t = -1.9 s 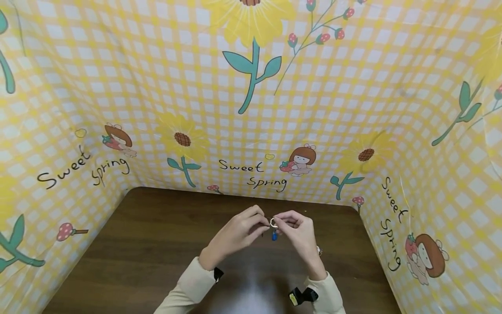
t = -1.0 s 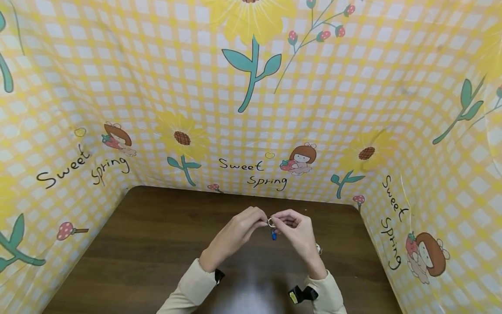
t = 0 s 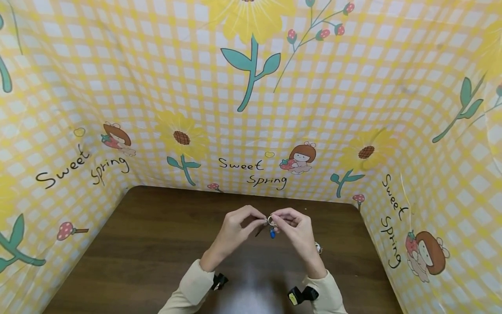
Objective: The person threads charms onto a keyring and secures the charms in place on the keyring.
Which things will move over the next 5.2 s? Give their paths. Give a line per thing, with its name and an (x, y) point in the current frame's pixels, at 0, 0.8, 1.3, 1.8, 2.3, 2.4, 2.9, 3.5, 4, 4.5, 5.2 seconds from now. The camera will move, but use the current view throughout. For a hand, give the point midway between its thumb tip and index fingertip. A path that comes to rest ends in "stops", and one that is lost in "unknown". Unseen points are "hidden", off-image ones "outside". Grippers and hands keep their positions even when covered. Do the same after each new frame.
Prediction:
left hand: (257, 220) (256, 224) (259, 228) (257, 226) (257, 227) (256, 228) (258, 231) (260, 229) stops

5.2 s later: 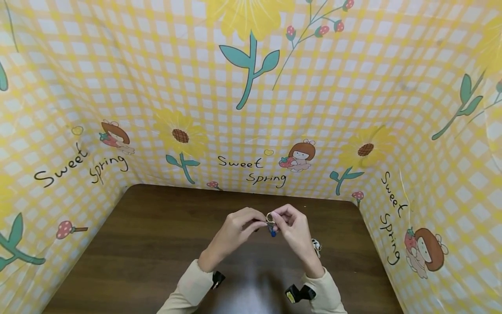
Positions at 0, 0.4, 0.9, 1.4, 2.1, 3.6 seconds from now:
metal keyring with blue charm: (271, 221) (270, 222) (269, 221) (272, 219) (279, 222) (302, 252)
small brown key charm: (265, 226) (263, 227) (266, 226) (265, 223) (274, 227) (295, 253)
left hand: (258, 223) (256, 222) (258, 223) (257, 220) (251, 218) (228, 218)
right hand: (263, 213) (262, 215) (262, 214) (265, 212) (270, 216) (292, 245)

